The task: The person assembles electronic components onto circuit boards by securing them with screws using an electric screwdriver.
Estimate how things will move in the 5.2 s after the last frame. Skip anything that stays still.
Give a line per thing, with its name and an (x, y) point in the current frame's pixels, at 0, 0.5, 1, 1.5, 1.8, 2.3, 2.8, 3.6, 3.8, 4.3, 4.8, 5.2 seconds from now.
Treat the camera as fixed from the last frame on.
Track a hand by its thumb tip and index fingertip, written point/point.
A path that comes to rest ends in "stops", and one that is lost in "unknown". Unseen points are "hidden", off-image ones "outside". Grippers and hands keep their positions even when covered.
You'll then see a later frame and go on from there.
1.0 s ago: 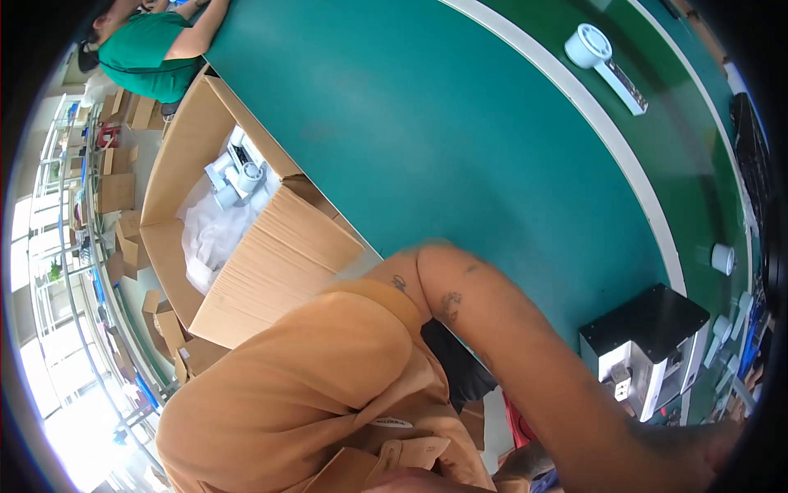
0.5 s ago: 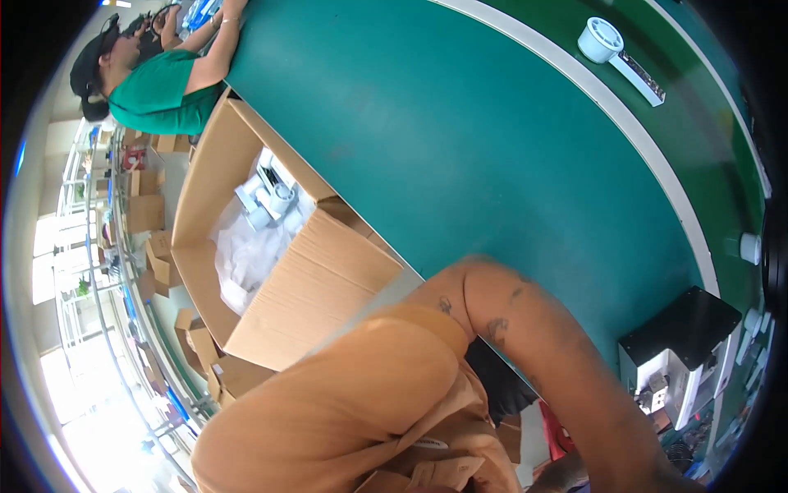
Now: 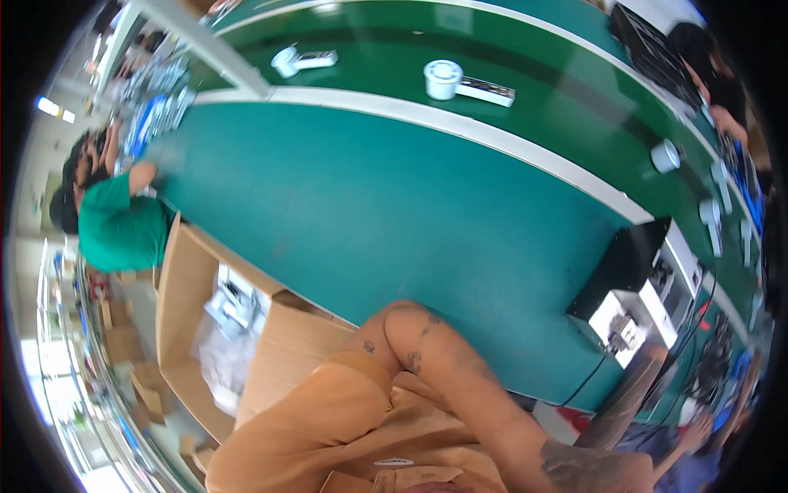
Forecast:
black electric screwdriver: hidden (688, 283) (673, 287) (663, 281) (665, 282) (666, 282) (716, 427) (681, 409) (679, 403) (678, 401) (676, 404) (672, 408)
light blue handheld fan housing with circuit board: (669, 155) (669, 155) (669, 155) (669, 155) (667, 150) (650, 134) (540, 360) (543, 351) stops
right hand: (611, 190)/(588, 180) (683, 269)/(668, 252) (686, 275)/(670, 264) (684, 267)/(668, 261) (683, 268)/(667, 265) (692, 279)/(674, 259) unknown

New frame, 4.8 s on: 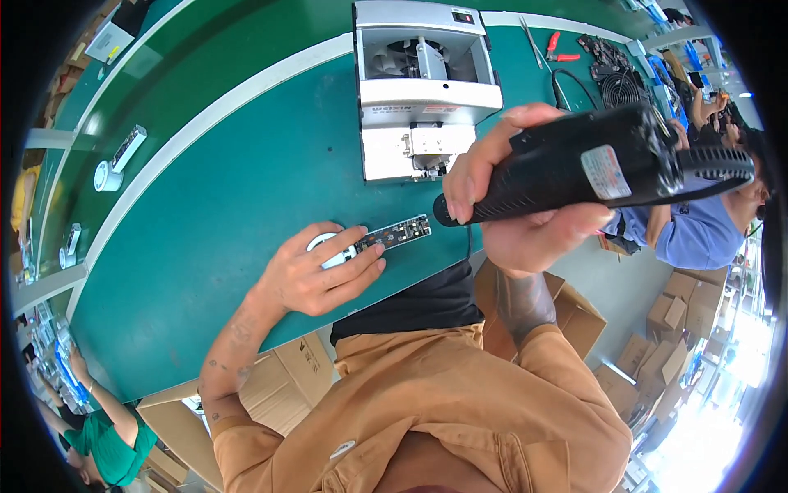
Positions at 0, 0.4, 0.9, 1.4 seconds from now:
black electric screwdriver: (557, 164) (555, 174) (548, 175) (541, 68)
light blue handheld fan housing with circuit board: (371, 242) (371, 239) (378, 234) (387, 228)
left hand: (362, 264)/(373, 263) (363, 265)/(373, 261) (367, 255)/(382, 250) (373, 247)/(378, 203)
right hand: (627, 225)/(502, 97) (607, 255)/(500, 121) (621, 239)/(504, 126) (596, 78)/(500, 20)

